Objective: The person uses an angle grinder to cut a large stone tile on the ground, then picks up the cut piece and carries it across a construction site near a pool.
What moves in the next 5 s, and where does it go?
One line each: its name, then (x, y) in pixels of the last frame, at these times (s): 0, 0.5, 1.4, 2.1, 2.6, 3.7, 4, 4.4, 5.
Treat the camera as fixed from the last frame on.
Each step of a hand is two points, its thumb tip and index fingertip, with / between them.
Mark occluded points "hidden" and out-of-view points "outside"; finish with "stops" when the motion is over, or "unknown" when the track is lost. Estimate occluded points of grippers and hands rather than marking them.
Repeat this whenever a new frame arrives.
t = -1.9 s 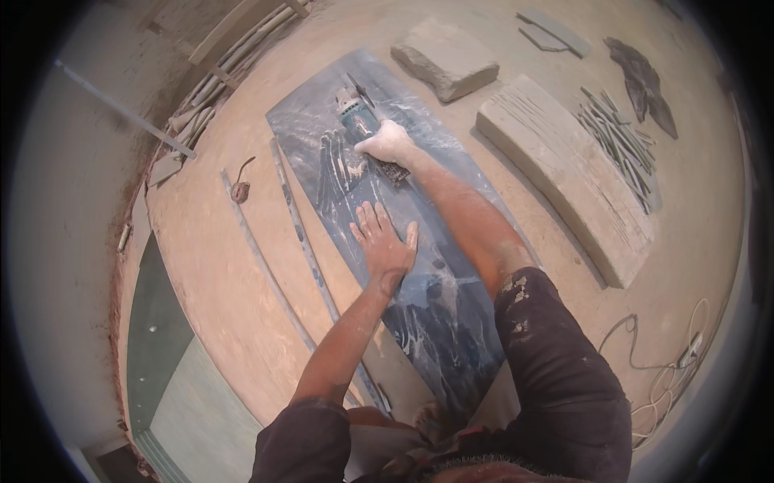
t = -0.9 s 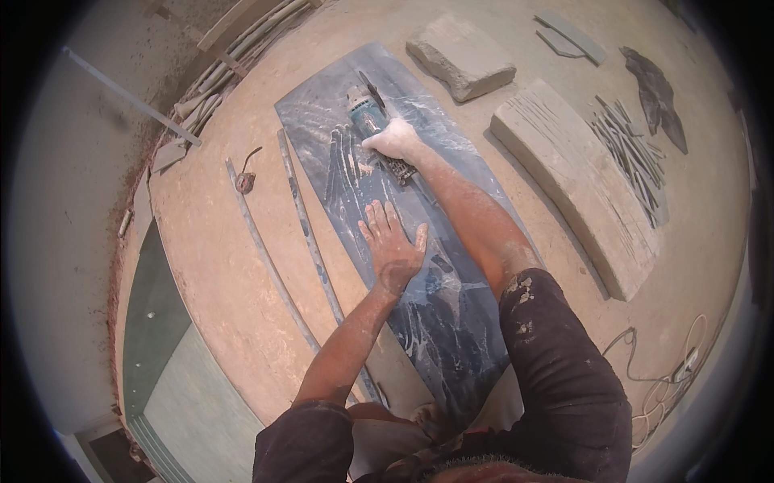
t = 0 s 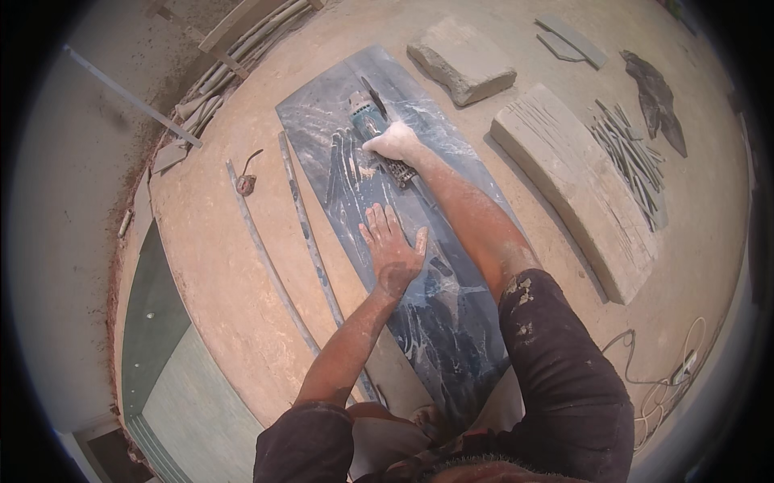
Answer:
teal angle grinder: (376, 129) (377, 130) (381, 133) (381, 138) (383, 141) (386, 147) (390, 147) (390, 150) (394, 157)
right hand: (365, 150)/(388, 135) (366, 151)/(387, 140) (370, 153)/(390, 140) (371, 156)/(392, 148) (373, 159)/(393, 153) (378, 167)/(397, 161) (377, 169)/(396, 167) (382, 173)/(400, 166) (386, 177)/(404, 172)

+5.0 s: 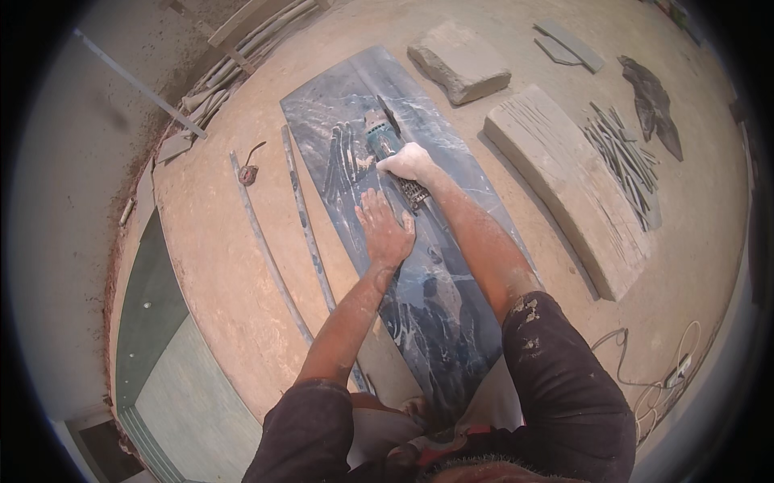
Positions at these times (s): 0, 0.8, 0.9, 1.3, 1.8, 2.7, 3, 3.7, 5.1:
teal angle grinder: (389, 151) (393, 157) (393, 157) (394, 160) (397, 163) (400, 168) (401, 170) (404, 174) (410, 185)

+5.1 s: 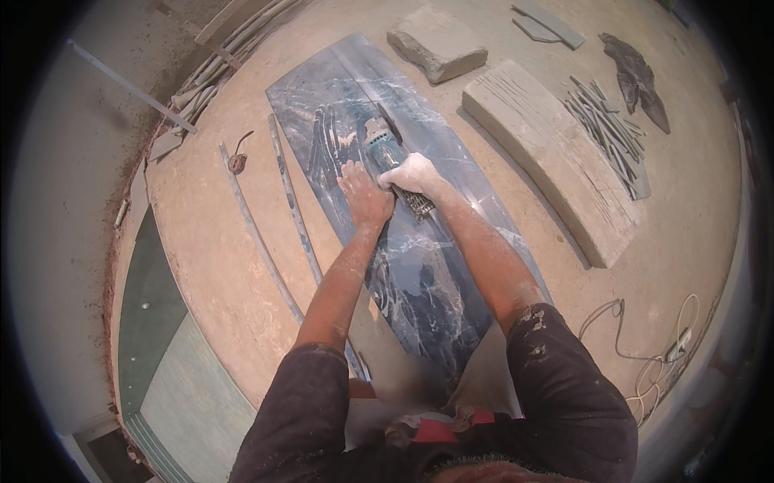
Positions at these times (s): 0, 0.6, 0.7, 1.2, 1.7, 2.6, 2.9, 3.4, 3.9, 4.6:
teal angle grinder: (392, 159) (394, 165) (394, 166) (399, 168) (402, 173) (404, 178) (406, 179) (408, 183) (409, 187) (412, 192)
right hand: (386, 184)/(403, 177) (390, 189)/(406, 181) (389, 191)/(408, 183) (394, 192)/(411, 186) (397, 198)/(415, 191) (401, 202)/(417, 194) (401, 203)/(419, 195) (402, 206)/(421, 199) (404, 212)/(425, 203) (406, 222)/(427, 211)

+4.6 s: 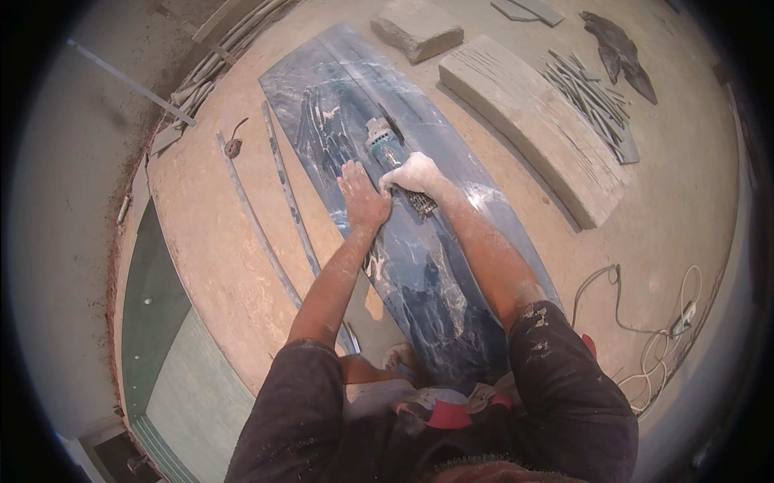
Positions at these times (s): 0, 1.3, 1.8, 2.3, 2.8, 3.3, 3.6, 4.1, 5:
teal angle grinder: (393, 158) (400, 165) (402, 168) (404, 170) (406, 172) (408, 174) (408, 176) (409, 179) (413, 184)
right hand: (387, 186)/(409, 177) (394, 191)/(414, 181) (396, 192)/(417, 182) (399, 196)/(418, 186) (400, 197)/(422, 187) (403, 201)/(422, 191) (404, 203)/(423, 192) (405, 206)/(426, 194) (410, 210)/(429, 200)

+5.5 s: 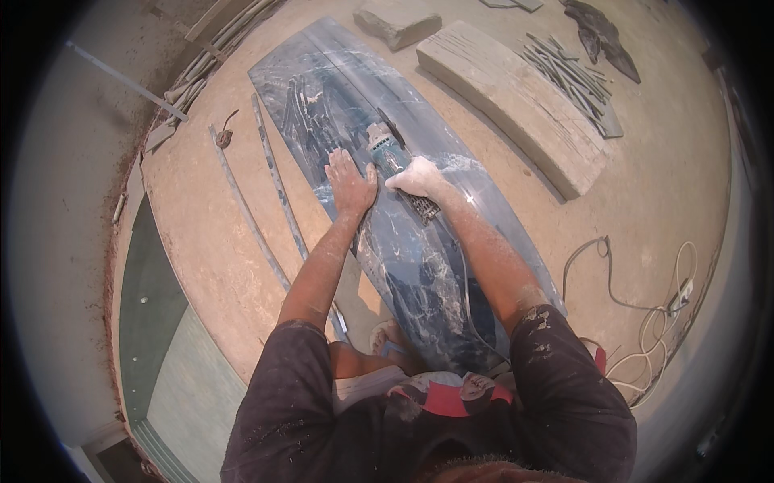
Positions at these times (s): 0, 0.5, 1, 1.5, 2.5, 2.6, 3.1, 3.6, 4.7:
teal angle grinder: (395, 162) (396, 165) (398, 167) (400, 170) (404, 175) (405, 175) (407, 179) (407, 179) (412, 185)
right hand: (392, 186)/(410, 177) (394, 190)/(414, 181) (395, 193)/(416, 184) (398, 195)/(417, 187) (402, 201)/(419, 192) (403, 202)/(419, 192) (403, 203)/(420, 194) (402, 204)/(417, 193) (408, 212)/(423, 198)

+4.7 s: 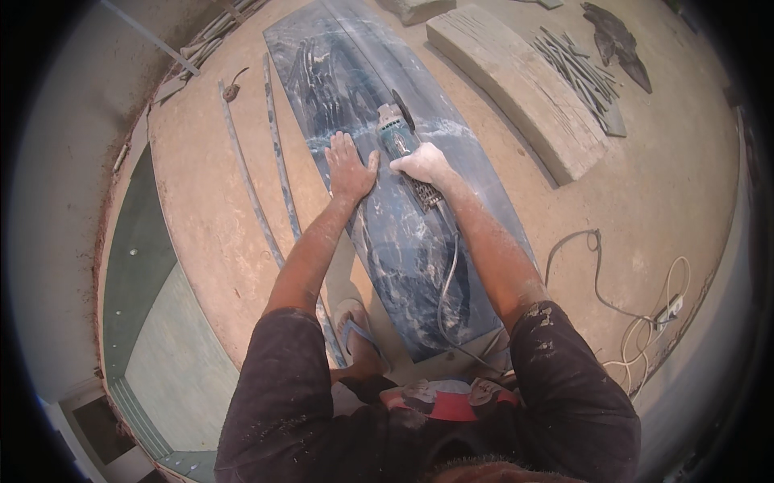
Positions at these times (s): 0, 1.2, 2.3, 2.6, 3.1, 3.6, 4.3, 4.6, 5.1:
teal angle grinder: (403, 146) (409, 154) (411, 159) (411, 161) (413, 164) (415, 167) (417, 171) stops
right hand: (395, 170)/(413, 162) (399, 179)/(419, 169) (404, 184)/(424, 177) (404, 185)/(424, 178) (405, 188)/(426, 181) (407, 193)/(427, 183) (407, 195)/(429, 185) (409, 198)/(430, 188) (410, 202)/(428, 194)

